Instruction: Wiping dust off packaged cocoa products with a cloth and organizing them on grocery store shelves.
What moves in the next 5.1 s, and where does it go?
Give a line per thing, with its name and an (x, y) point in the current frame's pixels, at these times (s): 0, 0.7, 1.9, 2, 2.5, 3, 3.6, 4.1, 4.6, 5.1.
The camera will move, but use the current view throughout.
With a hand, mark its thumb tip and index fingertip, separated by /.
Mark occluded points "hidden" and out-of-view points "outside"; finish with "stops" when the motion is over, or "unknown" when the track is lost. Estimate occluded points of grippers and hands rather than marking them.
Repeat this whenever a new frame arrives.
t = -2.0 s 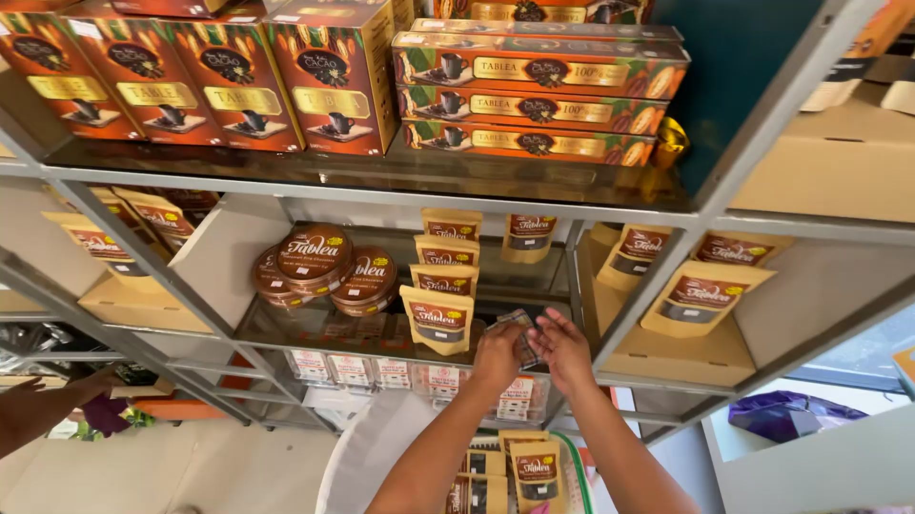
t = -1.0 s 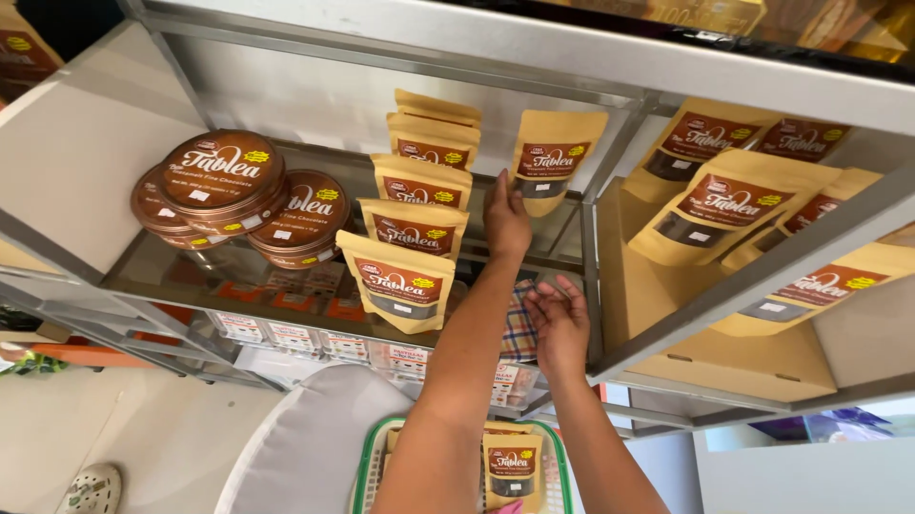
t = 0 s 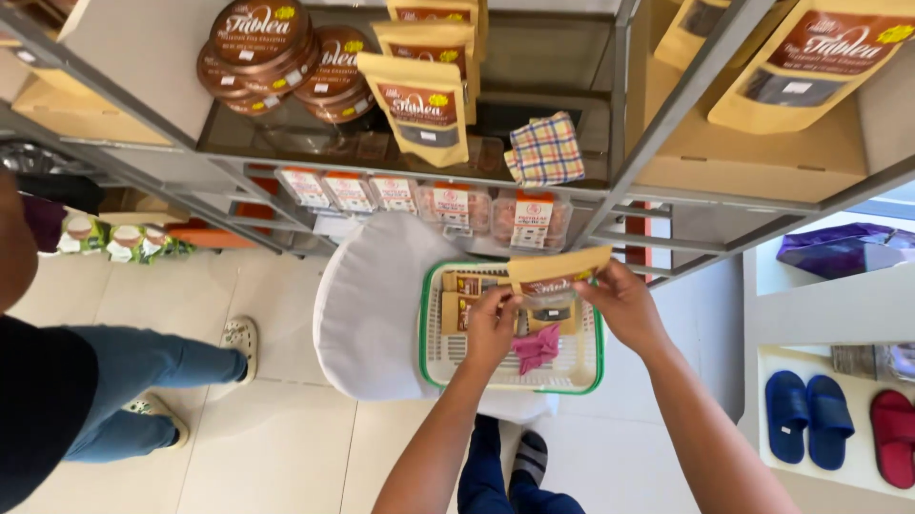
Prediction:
plaid cloth: (545, 150) (545, 150) (545, 150) (545, 150) (532, 129) (576, 152) (569, 124) (572, 97) (547, 60) (569, 30)
kraft Tablea cocoa pouch: (553, 278) (514, 359) (504, 320) stops
left hand: (517, 297)/(517, 291) (487, 351)/(487, 347) (552, 212)/(557, 190) (556, 198)/(560, 169) (547, 164)/(538, 136) (564, 187)/(582, 164) (552, 152)/(565, 129) (565, 127)/(577, 100) (556, 95)/(558, 61) (580, 59)/(573, 29)
right hand: (578, 288)/(579, 269) (534, 359)/(539, 357) (579, 234)/(577, 220) (584, 219)/(582, 205) (592, 186)/(597, 169) (599, 181)/(608, 160) (585, 166)/(588, 151) (577, 166)/(588, 147) (571, 165)/(583, 145) (576, 161)/(589, 139)

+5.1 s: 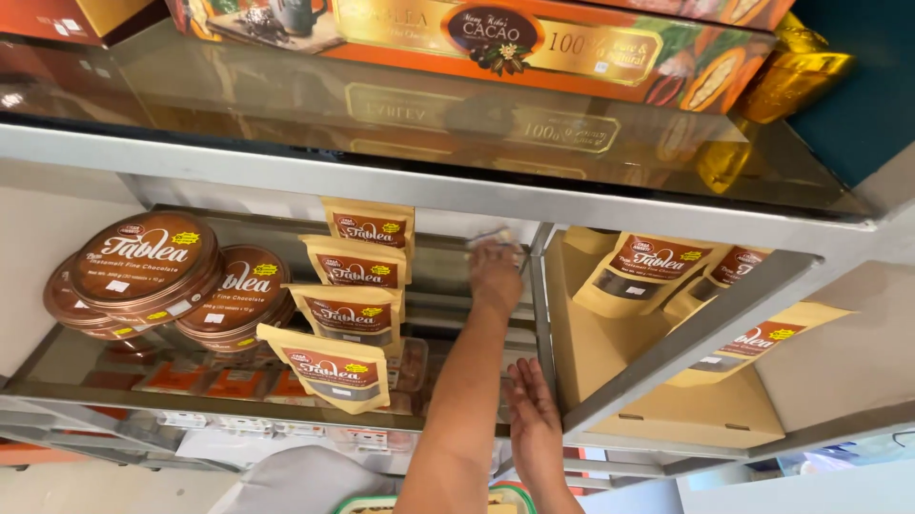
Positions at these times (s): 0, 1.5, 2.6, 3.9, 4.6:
plaid cloth: (496, 246) outside outside stops
kraft Tablea cocoa pouch: outside outside outside (491, 513) outside
left hand: (508, 271)/(499, 243) outside outside outside outside
right hand: (521, 391)/(530, 361) outside outside (510, 496)/(528, 470) outside

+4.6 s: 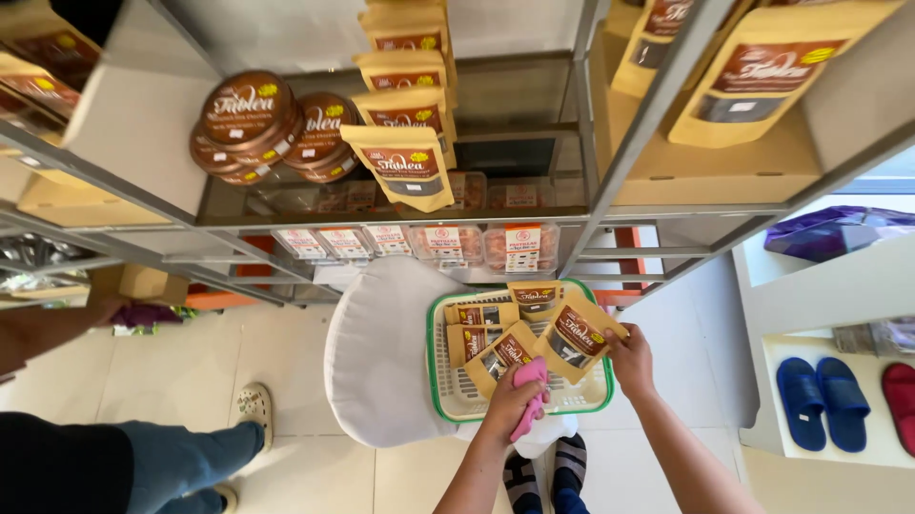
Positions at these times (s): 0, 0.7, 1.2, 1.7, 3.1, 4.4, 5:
pink cloth: (529, 393) outside outside outside outside outside outside
kraft Tablea cocoa pouch: (576, 338) (631, 444) (682, 481) (711, 508) outside (729, 461) (740, 417)
left hand: (542, 383)/(543, 370) (560, 446)/(560, 424) (599, 474)/(603, 454) (638, 488)/(634, 475) outside/(754, 498) outside/(684, 487) outside
right hand: (609, 328)/(610, 327) (720, 410)/(710, 395) (767, 448)/(721, 416) (796, 462)/(745, 430) (808, 472)/(752, 446) (806, 426)/(758, 400) (826, 404)/(775, 373)

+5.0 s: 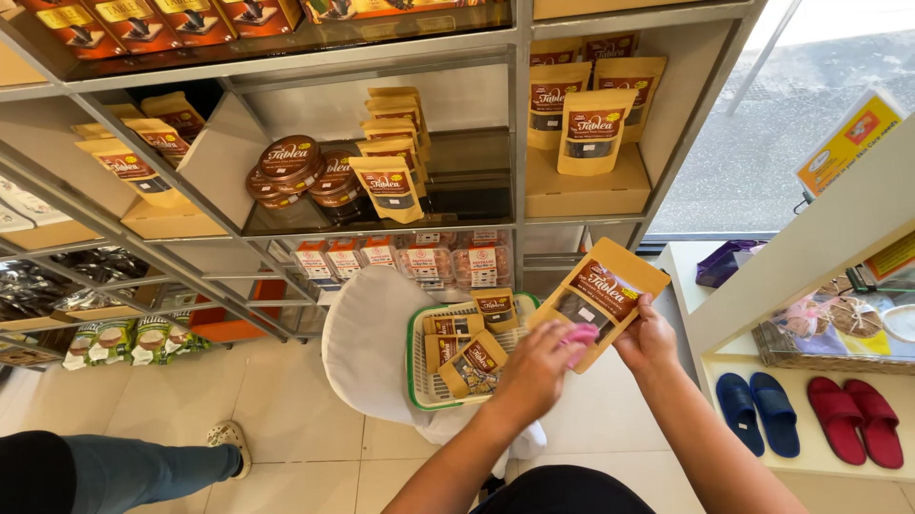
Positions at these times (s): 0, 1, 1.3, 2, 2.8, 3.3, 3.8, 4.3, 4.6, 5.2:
pink cloth: (579, 340) (543, 358) (593, 340) (573, 282) (544, 335) (517, 356) (494, 359) (455, 359) (457, 323) (436, 204)
kraft Tablea cocoa pouch: (598, 303) (602, 288) (621, 302) (596, 354) (599, 319) (579, 292) (542, 299) (505, 303) (510, 276) (461, 192)
left hand: (562, 358)/(583, 335) (537, 319)/(552, 308) (583, 365)/(596, 333) (562, 311)/(579, 281) (542, 350)/(557, 325) (511, 323)/(518, 312) (503, 331)/(511, 314) (465, 321)/(486, 310) (456, 297)/(468, 294) (427, 193)/(430, 186)
right hand: (650, 293)/(626, 283) (650, 280)/(637, 269) (636, 291)/(595, 283) (590, 316)/(561, 303) (619, 283)/(577, 279) (615, 267)/(573, 245) (532, 304)/(538, 251) (517, 278)/(509, 272) (526, 257)/(517, 248) (487, 184)/(485, 185)

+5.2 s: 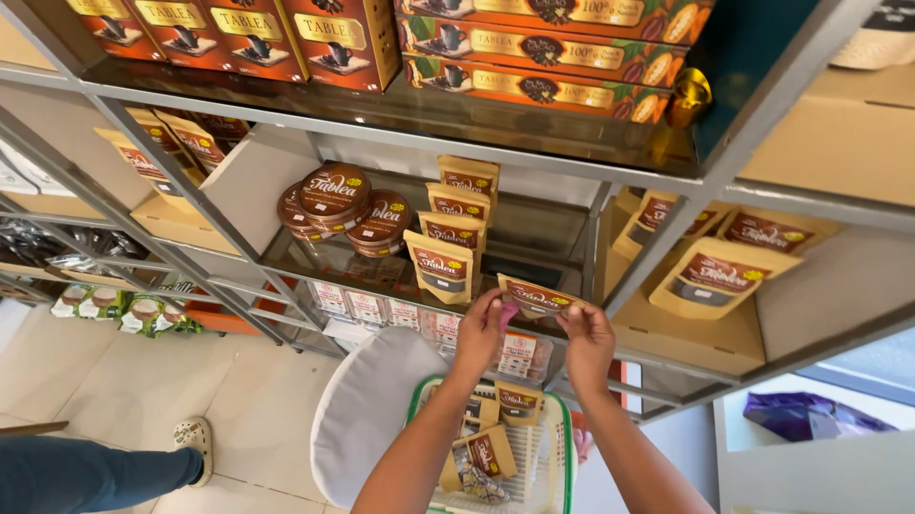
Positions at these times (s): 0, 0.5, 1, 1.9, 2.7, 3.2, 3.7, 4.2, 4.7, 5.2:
pink cloth: (506, 316) (533, 255) hidden hidden (473, 442) (449, 466) (443, 488) (429, 503) outside (467, 472)
kraft Tablea cocoa pouch: (479, 458) (479, 458) (479, 458) (479, 458) (479, 458) (481, 456) (477, 445) (500, 474) (527, 502) (552, 453)
kraft Tablea cocoa pouch: (536, 301) (551, 244) (564, 215) (559, 224) (558, 208) stops
left hand: (499, 301)/(503, 290) (523, 241)/(530, 245) (540, 206)/(541, 205) (540, 222)/(534, 214) (477, 452)/(474, 434) (449, 466)/(448, 454) (445, 489)/(442, 474) (430, 485)/(430, 470) (458, 503)/(457, 473) (478, 454)/(488, 440)
right hand: (574, 307)/(570, 306) (583, 250)/(584, 248) (595, 220)/(600, 221) (582, 228)/(603, 219) (526, 440)/(526, 428) (515, 457)/(526, 449) (499, 441)/(503, 439) (559, 477)/(558, 477) outside/(594, 490) outside/(613, 478)

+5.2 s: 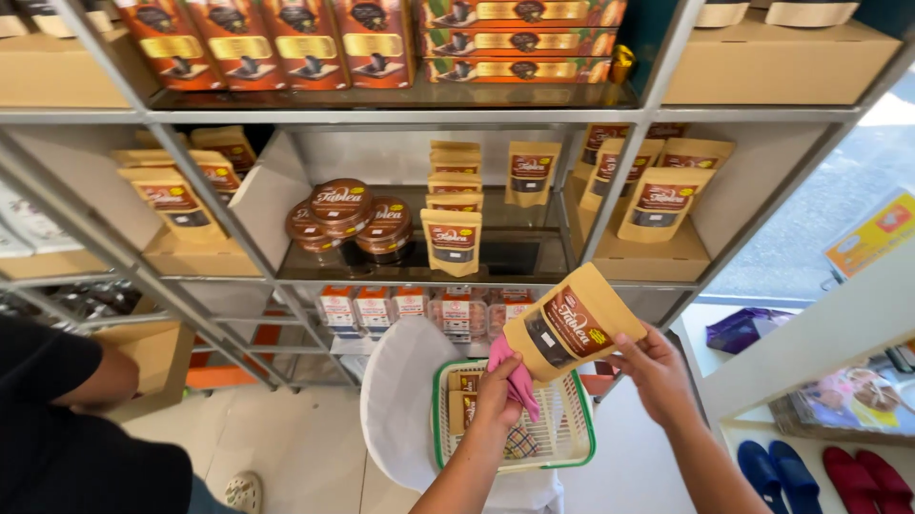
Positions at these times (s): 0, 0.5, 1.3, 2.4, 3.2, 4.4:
pink cloth: (512, 371) (561, 382) (644, 303) (673, 317) (642, 328) (612, 361)
kraft Tablea cocoa pouch: (572, 324) (649, 329) (649, 349) (650, 347) (666, 336) (649, 328)
left hand: (517, 354)/(521, 346) (571, 359)/(568, 351) (628, 319)/(646, 296) (655, 334)/(672, 320) (633, 351)/(648, 327) (614, 368)/(612, 343)
right hand: (625, 337)/(617, 320) (674, 336)/(668, 324) (663, 349)/(654, 334) (660, 345)/(650, 330) (691, 329)/(672, 319) (678, 333)/(664, 325)

